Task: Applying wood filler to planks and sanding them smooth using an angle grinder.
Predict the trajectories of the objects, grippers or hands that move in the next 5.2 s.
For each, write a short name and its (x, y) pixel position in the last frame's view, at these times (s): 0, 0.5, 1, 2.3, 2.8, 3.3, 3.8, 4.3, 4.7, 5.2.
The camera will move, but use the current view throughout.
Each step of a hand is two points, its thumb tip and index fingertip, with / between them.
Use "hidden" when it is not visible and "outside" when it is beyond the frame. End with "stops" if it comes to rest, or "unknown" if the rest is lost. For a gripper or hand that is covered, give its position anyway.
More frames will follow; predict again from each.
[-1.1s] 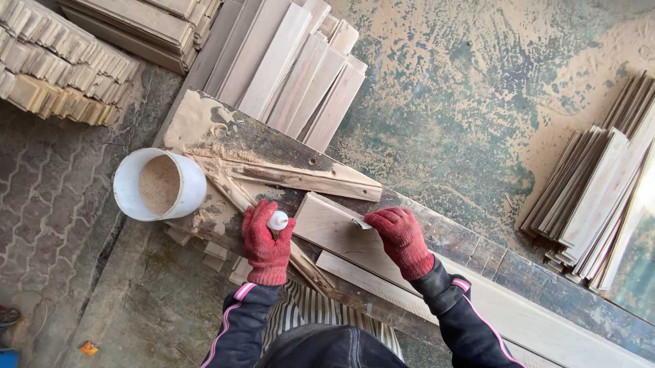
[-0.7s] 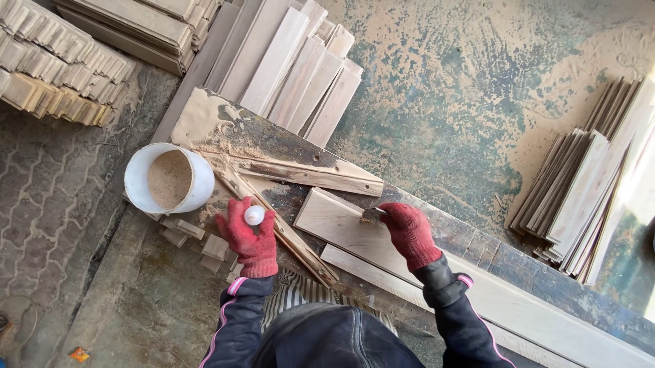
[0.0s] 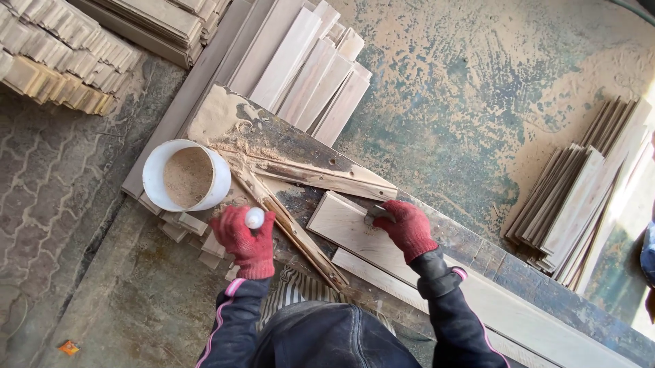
small white glue bottle: (254, 218) (322, 215) (326, 216) (312, 218) (251, 217) (249, 215) stops
small metal scraper blade: (378, 213) (396, 229) (398, 230) (382, 227) (379, 225) (400, 203) (384, 210) (372, 210) (360, 211) (373, 215)
left hand: (279, 211)/(247, 205) (316, 220)/(328, 202) (313, 212)/(327, 205) (308, 225)/(312, 211) (271, 212)/(245, 205) (267, 206)/(242, 203) (266, 206)/(242, 202) (266, 206)/(241, 203) (265, 206)/(241, 202) (265, 210)/(236, 199)
right hand: (373, 223)/(380, 211) (390, 237)/(397, 228) (392, 236)/(401, 229) (380, 235)/(385, 226) (374, 229)/(381, 221) (394, 210)/(400, 201) (383, 217)/(384, 210) (364, 215)/(367, 205) (351, 221)/(356, 207) (362, 225)/(376, 217)

